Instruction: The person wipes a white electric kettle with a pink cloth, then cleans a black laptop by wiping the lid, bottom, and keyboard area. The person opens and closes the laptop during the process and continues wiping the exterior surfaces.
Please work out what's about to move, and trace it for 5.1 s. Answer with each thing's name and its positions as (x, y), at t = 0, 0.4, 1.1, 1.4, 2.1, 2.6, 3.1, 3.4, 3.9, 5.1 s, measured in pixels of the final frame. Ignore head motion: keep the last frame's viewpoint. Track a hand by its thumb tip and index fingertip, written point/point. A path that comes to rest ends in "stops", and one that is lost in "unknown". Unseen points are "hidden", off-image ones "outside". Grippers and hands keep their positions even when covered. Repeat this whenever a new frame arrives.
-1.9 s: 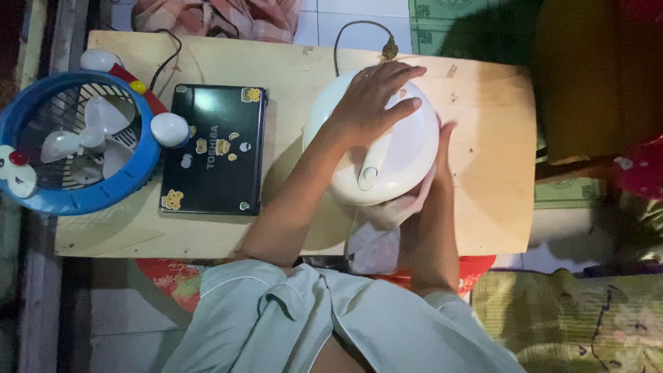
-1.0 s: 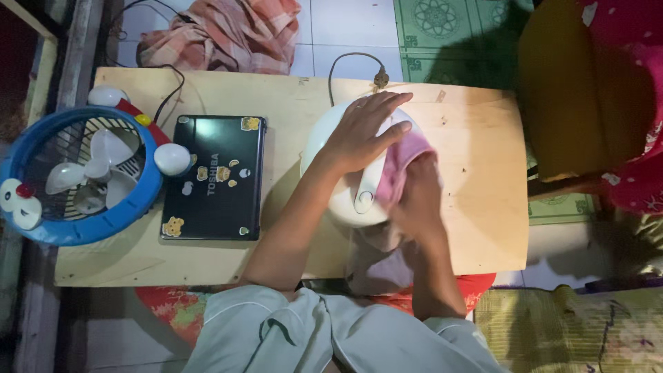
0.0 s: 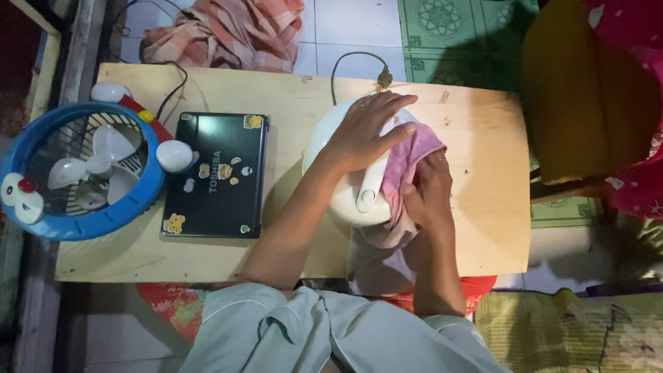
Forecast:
pink and white cloth: (396, 192) (390, 207) (390, 211) (394, 197) (416, 191) (386, 204) (403, 202) (381, 208) (376, 209) (417, 194)
right hand: (401, 175)/(406, 155) (385, 230)/(385, 192) (377, 221)/(385, 194) (377, 188)/(396, 156) (438, 136)/(419, 119) (353, 217)/(384, 173) (432, 197)/(424, 164) (370, 224)/(381, 195) (372, 224)/(388, 212) (416, 122)/(407, 118)

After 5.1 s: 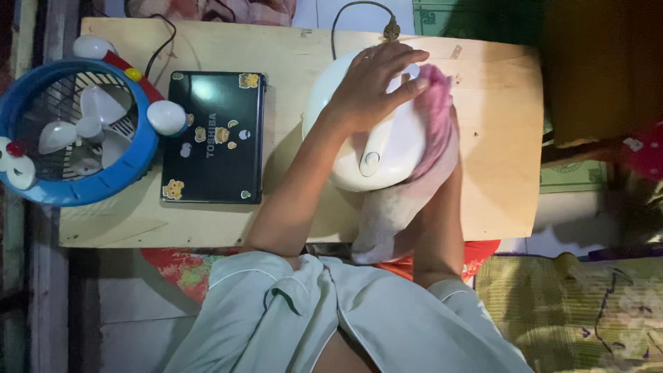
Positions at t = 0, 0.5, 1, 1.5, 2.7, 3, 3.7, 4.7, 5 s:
white electric kettle: (373, 120) (373, 120) (373, 120) (373, 120) (373, 120) (373, 120) (436, 122) (475, 108) (475, 108)
pink and white cloth: (427, 161) (397, 165) (401, 214) (415, 168) (402, 182) (401, 171) (423, 212) (468, 207) (507, 234)
left hand: (422, 87)/(423, 56) (424, 92)/(425, 57) (424, 96)/(426, 69) (432, 106)/(434, 65) (422, 96)/(424, 66) (411, 83)/(412, 44) (385, 100)/(372, 62) (286, 146)/(255, 117) (286, 159)/(262, 121)
right hand: (430, 80)/(419, 76) (394, 148)/(403, 131) (431, 133)/(428, 120) (422, 114)/(427, 86) (422, 147)/(427, 125) (427, 129)/(430, 111) (456, 141)/(468, 114) (574, 215)/(562, 210) (562, 235)/(551, 228)

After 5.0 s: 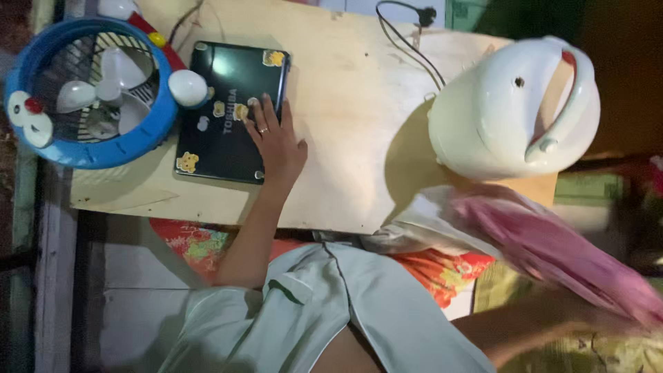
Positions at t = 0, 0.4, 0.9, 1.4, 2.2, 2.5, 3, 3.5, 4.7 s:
pink and white cloth: (523, 238) (510, 250) (461, 214) (429, 194) (371, 175) (373, 195) (378, 197) (577, 296) (371, 149)
black Toshiba laptop with stickers: (232, 113) (233, 105) (294, 125) (314, 154) (304, 151) (300, 149) (300, 151) (305, 157) (329, 142)
left hand: (306, 142)/(285, 100) (276, 124)/(261, 89) (333, 146)/(331, 118) (309, 201)/(341, 177) (287, 184)/(253, 169) (281, 180)/(247, 178) (295, 177)/(258, 168) (281, 158)/(265, 120) (299, 121)/(289, 103)
right hand: (582, 245)/(571, 237) (559, 217)/(555, 205) (515, 179)/(515, 169) (460, 145)/(458, 135) (351, 130)/(363, 128) (382, 162)/(385, 156) (359, 190)/(355, 174) (509, 241)/(507, 231) (317, 122)/(328, 94)

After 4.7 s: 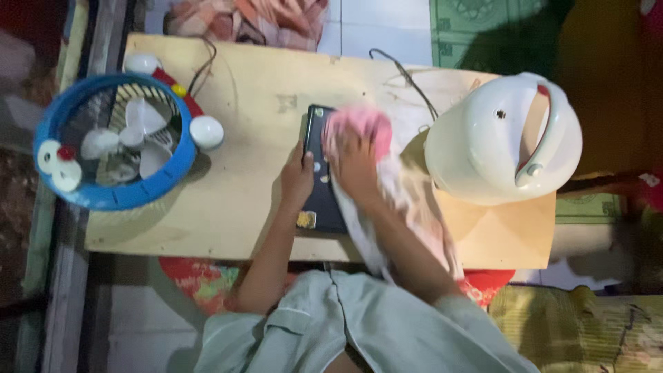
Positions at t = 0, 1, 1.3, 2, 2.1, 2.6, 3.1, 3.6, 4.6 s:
pink and white cloth: (378, 176) (362, 187) (362, 147) (376, 150) (386, 164) (358, 150) (389, 201) (368, 161) (375, 201)
black Toshiba laptop with stickers: (340, 170) (344, 165) (347, 150) (346, 155) (345, 154) (347, 155) (353, 151) (336, 163) (343, 163)
left hand: (309, 153)/(300, 138) (300, 154)/(289, 140) (291, 137)/(279, 116) (333, 154)/(318, 130) (327, 151)/(315, 125) (309, 148)/(305, 130) (341, 153)/(318, 124) (342, 165)/(326, 133) (333, 164)/(304, 131)
right hand: (327, 153)/(336, 128) (326, 187)/(323, 161) (313, 121)/(318, 96) (347, 110)/(359, 90) (354, 137)/(369, 114) (329, 122)/(337, 97) (348, 207)/(350, 176) (338, 124)/(351, 99) (330, 219)/(328, 186)

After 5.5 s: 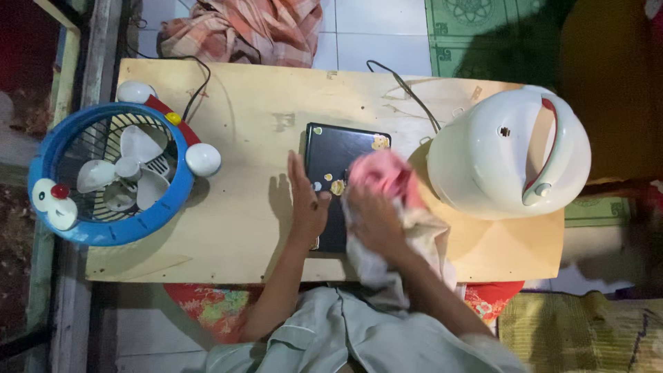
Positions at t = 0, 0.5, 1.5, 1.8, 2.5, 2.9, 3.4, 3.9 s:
pink and white cloth: (394, 218) (398, 214) (363, 211) (358, 175) (359, 176) (371, 238) (381, 180) (366, 205)
black Toshiba laptop with stickers: (346, 190) (345, 184) (341, 191) (338, 172) (340, 179) (342, 196) (342, 189) (348, 196)
left hand: (328, 193)/(296, 156) (311, 170)/(298, 149) (292, 194)/(288, 161) (272, 165)/(292, 147) (279, 176)/(290, 160) (313, 183)/(305, 164) (341, 191)/(329, 163) (333, 193)/(320, 169)
right hand: (351, 221)/(351, 186) (361, 200)/(366, 175) (316, 203)/(315, 173) (306, 152)/(309, 120) (302, 145)/(315, 113) (332, 262)/(333, 224) (351, 139)/(365, 111) (322, 195)/(319, 164)

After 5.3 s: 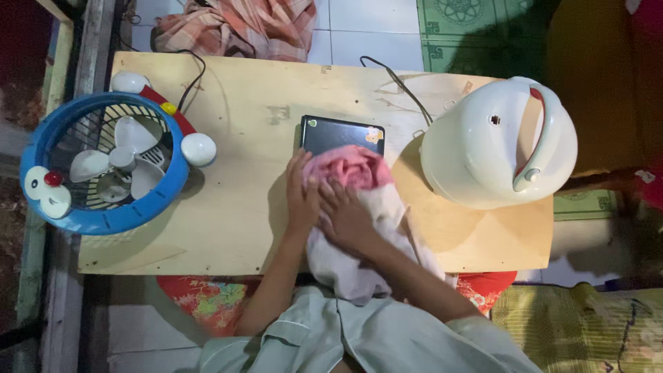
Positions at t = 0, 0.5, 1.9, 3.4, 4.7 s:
pink and white cloth: (357, 212) (359, 193) (387, 235) (392, 232) (358, 209)
black Toshiba laptop with stickers: (340, 180) (344, 166) (344, 169) (323, 160) (344, 171)
left hand: (313, 175)/(306, 154) (308, 158)/(304, 137) (348, 218)/(358, 197) (288, 193)/(287, 186) (306, 199)/(286, 182)
right hand: (317, 220)/(314, 191) (322, 186)/(312, 164) (411, 218)/(408, 204) (428, 218)/(427, 209) (315, 222)/(310, 196)

